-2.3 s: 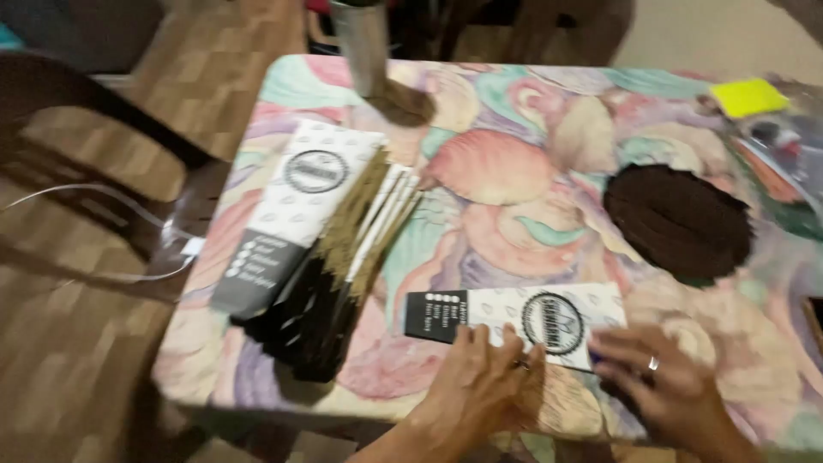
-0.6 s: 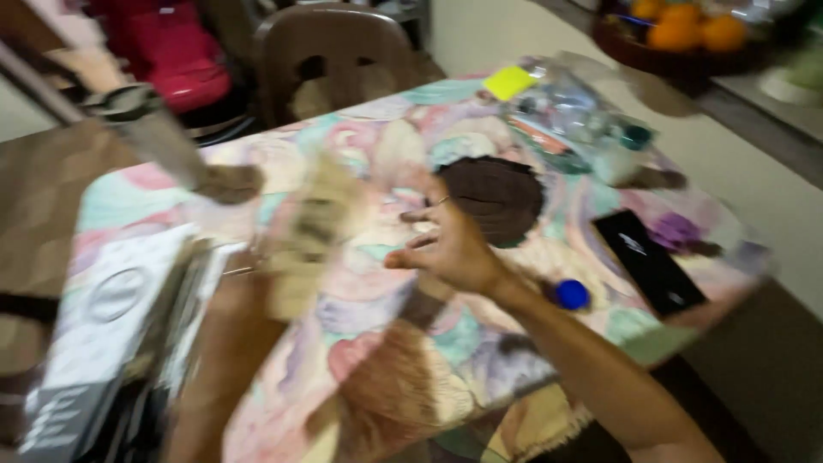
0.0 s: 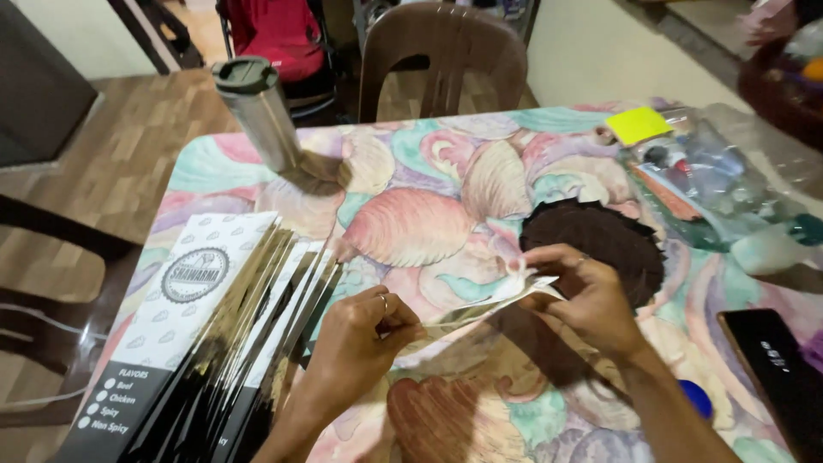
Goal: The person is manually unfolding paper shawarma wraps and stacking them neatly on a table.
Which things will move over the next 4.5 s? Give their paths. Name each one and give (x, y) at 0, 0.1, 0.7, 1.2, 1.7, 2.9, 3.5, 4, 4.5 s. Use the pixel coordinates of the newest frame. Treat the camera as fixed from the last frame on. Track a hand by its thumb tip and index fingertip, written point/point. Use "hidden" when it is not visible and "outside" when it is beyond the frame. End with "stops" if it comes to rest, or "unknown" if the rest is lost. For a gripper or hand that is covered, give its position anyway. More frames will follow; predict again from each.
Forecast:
small bunch of shawarma wrappers: (469, 315) (467, 313) (448, 347) (464, 346) (452, 336) (457, 324) (450, 331) (444, 341) (586, 236)
left hand: (422, 332)/(411, 330) (422, 345)/(412, 339) (445, 380)/(430, 372) (437, 326)/(421, 329) (418, 331)/(384, 349) (405, 316)/(402, 316) (405, 326)/(396, 323) (399, 317)/(392, 315) (396, 334)/(408, 333)
right hand: (522, 301)/(524, 264) (529, 319)/(515, 262) (530, 300)/(523, 297) (528, 299)/(528, 291) (522, 298)/(523, 273) (534, 287)/(544, 262) (539, 292)/(537, 279) (518, 318)/(507, 311) (766, 272)/(738, 264)

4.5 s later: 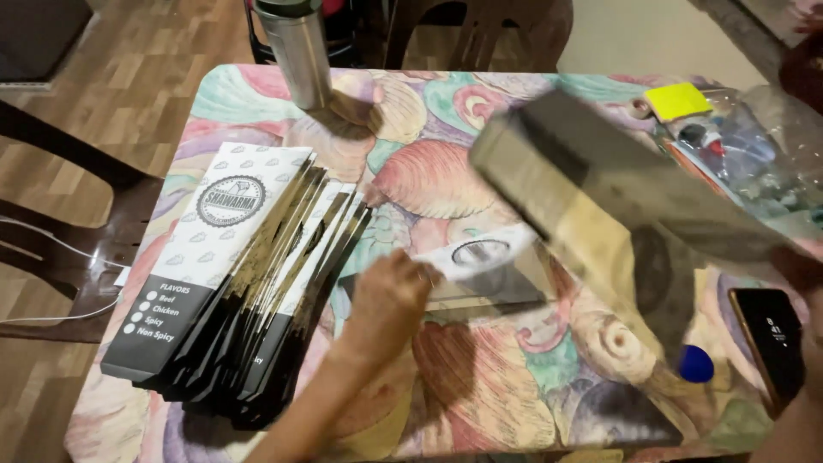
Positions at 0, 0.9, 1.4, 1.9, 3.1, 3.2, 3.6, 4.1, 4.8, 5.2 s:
small bunch of shawarma wrappers: (617, 206) (499, 305) (453, 328) (580, 335) (483, 341) (478, 347) (479, 354) (559, 385) (527, 383) (483, 359)
paper shawarma wrapper: hidden hidden hidden (432, 261) (439, 277) (439, 277) (439, 277) hidden hidden hidden
paper shawarma wrapper: hidden hidden hidden hidden hidden hidden hidden (470, 254) (457, 272) (451, 275)
left hand: (424, 282)/(437, 282) (461, 293)/(445, 309) (475, 310)/(454, 302) (428, 220)/(424, 224) (455, 307)/(449, 316) (453, 309)/(445, 313) (475, 323)/(462, 310) (426, 210)/(417, 212) (447, 270)/(445, 275) (459, 325)/(453, 322)
right hand: (796, 252)/(767, 243) (564, 276)/(552, 256) (488, 301)/(492, 287) (723, 371)/(702, 330) (506, 304)/(504, 297) (507, 314)/(503, 302) (495, 324)/(502, 292) (602, 424)/(597, 400) (575, 344)/(572, 333) (503, 327)/(504, 304)

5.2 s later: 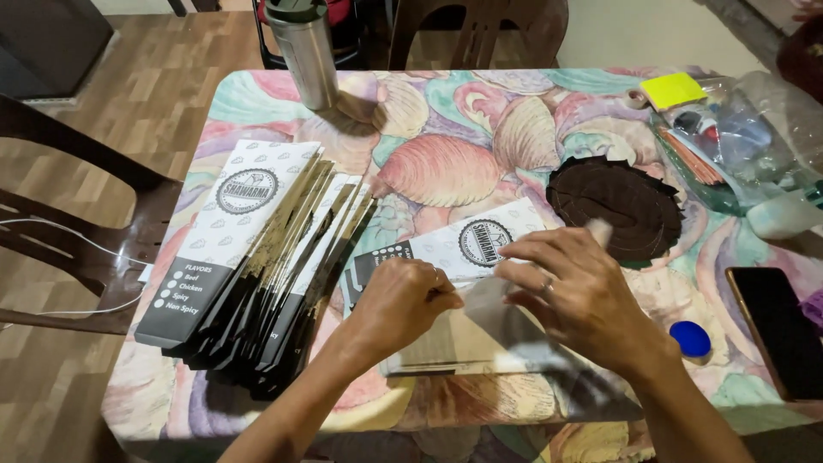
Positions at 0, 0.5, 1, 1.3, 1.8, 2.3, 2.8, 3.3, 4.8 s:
large stack of shawarma wrappers: (252, 261) (252, 261) (252, 261) (252, 261) (252, 261) (252, 261) (252, 261) (252, 261) (245, 281)
small bunch of shawarma wrappers: (482, 328) (498, 290) (523, 211) (452, 250) (442, 255) (454, 261) (456, 274) stops
paper shawarma wrapper: hidden (486, 233) (450, 262) hidden hidden hidden hidden hidden hidden
left hand: (461, 301)/(455, 299) (418, 215)/(421, 226) (438, 285)/(414, 290) (393, 300)/(338, 322) (414, 307)/(414, 228) (453, 285)/(438, 233) (409, 316)/(378, 264) (287, 248)/(220, 198) (269, 233)/(247, 247)
right hand: (500, 297)/(500, 273) (526, 321)/(537, 307) (565, 210)/(568, 187) (449, 286)/(449, 269) (495, 301)/(441, 225) (455, 296)/(440, 229) (517, 277)/(518, 226) (519, 281)/(517, 233) (234, 268)/(313, 264)

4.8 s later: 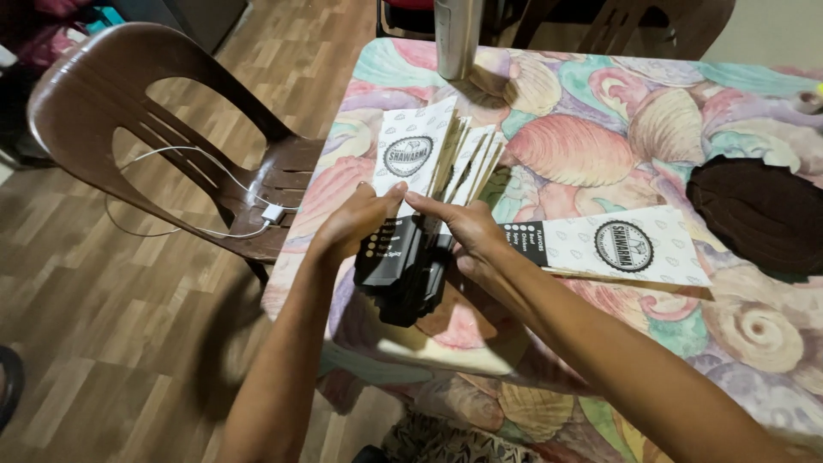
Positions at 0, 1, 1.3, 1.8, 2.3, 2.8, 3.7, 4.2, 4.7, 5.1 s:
large stack of shawarma wrappers: (418, 206) (419, 206) (419, 189) (411, 140) (422, 172) (418, 187) (419, 197) (425, 198) (432, 200) (429, 204)
left hand: (420, 176)/(386, 191) (428, 207)/(380, 189) (413, 217)/(358, 170) (386, 222)/(357, 134) (410, 233)/(408, 189) (421, 203)/(382, 204) (435, 175)/(364, 191) (453, 238)/(377, 159) (450, 235)/(381, 161) (459, 237)/(385, 160)
right hand: (397, 198)/(444, 215) (424, 224)/(440, 205) (410, 220)/(428, 189) (406, 156)/(380, 164) (441, 179)/(448, 152) (446, 200)/(439, 209) (467, 155)/(433, 171) (458, 205)/(471, 202) (458, 210)/(468, 196) (455, 219)/(476, 192)

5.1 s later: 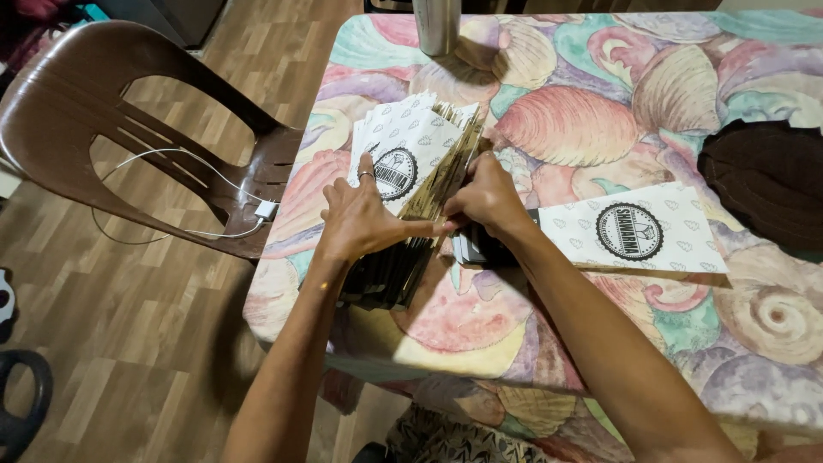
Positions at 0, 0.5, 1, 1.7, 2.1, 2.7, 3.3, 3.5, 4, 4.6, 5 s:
paper shawarma wrapper: hidden hidden hidden hidden hidden hidden hidden hidden (450, 184) (592, 208) (600, 227)
left hand: (444, 235)/(362, 155) (434, 192)/(340, 160) (429, 206)/(360, 197) (432, 221)/(350, 169) (450, 226)/(367, 164) (433, 211)/(373, 182) (453, 216)/(389, 179) (442, 206)/(391, 183) (457, 239)/(417, 183) (556, 249)/(552, 163) (525, 223)/(536, 214)
right hand: (444, 211)/(466, 180) (436, 216)/(454, 194) (439, 217)/(452, 204) (447, 220)/(457, 197) (461, 198)/(459, 202) (465, 177)/(470, 168) (480, 179)/(480, 159) (492, 164)/(496, 150) (511, 153)/(518, 146) (696, 201)/(712, 178) (715, 237)/(731, 212)

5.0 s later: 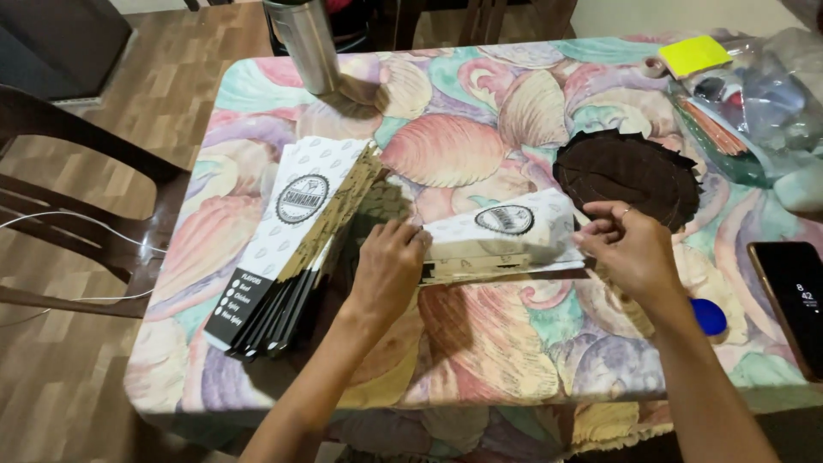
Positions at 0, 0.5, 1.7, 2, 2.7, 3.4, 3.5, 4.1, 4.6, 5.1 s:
large stack of shawarma wrappers: (296, 248) (296, 248) (296, 248) (296, 248) (296, 248) (296, 248) (296, 248) (299, 245) (307, 248) (312, 205)
small bunch of shawarma wrappers: (534, 264) hidden hidden hidden (477, 264) (504, 277) (511, 275) (496, 276) stops
paper shawarma wrapper: (482, 242) (464, 240) (482, 197) (464, 261) hidden hidden hidden hidden hidden hidden
paper shawarma wrapper: hidden hidden (684, 234) (591, 178) (478, 262) (508, 275) (515, 273) (502, 273) stops
left hand: (416, 247)/(424, 237) (420, 260)/(413, 262) (399, 216)/(400, 206) (409, 262)/(417, 248) (436, 326)/(436, 217) (448, 315)/(446, 243) (455, 314)/(432, 241) (314, 265)/(248, 261) (251, 278)/(255, 271) (277, 237)/(295, 219)
right hand: (576, 238)/(585, 214) (517, 256)/(511, 228) (789, 254)/(789, 291) (709, 151)/(682, 135) (513, 336)/(470, 227) (561, 313)/(507, 238) (565, 311)/(512, 237) (533, 314)/(505, 233) (538, 315)/(520, 248) (672, 317)/(664, 291)

